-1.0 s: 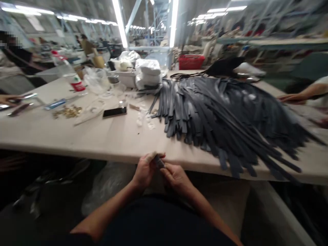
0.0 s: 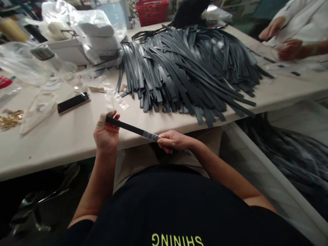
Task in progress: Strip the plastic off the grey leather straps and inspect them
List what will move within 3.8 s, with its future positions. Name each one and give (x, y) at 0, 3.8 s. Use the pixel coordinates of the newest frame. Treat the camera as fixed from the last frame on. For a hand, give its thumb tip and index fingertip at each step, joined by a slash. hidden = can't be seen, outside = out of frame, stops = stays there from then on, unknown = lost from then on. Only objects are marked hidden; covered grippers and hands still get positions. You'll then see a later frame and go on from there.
left hand: (102, 113)/(109, 113) (120, 126)/(124, 123)

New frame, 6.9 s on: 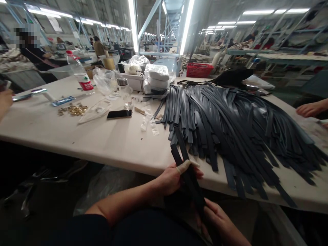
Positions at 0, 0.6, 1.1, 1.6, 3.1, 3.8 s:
bunch of grey leather straps: (190, 176) (175, 179) (183, 169) (190, 161) (183, 172) (189, 183)
clear plastic sleeve: (145, 124) (145, 124) (149, 123) (154, 135) (156, 139) (158, 141)
left hand: (188, 161)/(197, 169) (173, 162)/(182, 172) (162, 138)/(159, 129) (162, 151)/(165, 151) (158, 148)/(159, 151) (163, 150)/(163, 154)
right hand: (201, 207)/(191, 209) (178, 192)/(171, 198) unknown

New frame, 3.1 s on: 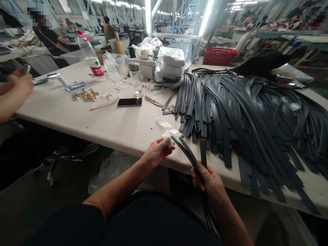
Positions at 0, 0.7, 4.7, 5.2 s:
bunch of grey leather straps: (195, 164) (200, 176) (192, 182) (190, 167)
clear plastic sleeve: (167, 129) (170, 132) (169, 143) (184, 159)
left hand: (170, 138)/(170, 141) (176, 141)/(175, 144) (198, 204)/(197, 202) (154, 118)/(162, 117)
right hand: (197, 162)/(194, 167) (200, 184)/(201, 189) unknown

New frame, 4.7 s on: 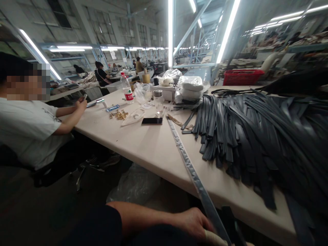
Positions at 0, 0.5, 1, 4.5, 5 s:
bunch of grey leather straps: (218, 217) (214, 197) outside hidden hidden
clear plastic sleeve: (189, 164) (206, 185) outside hidden hidden
left hand: outside (173, 137)/(181, 137) (214, 173)/(222, 180) outside (212, 238)/(216, 235)

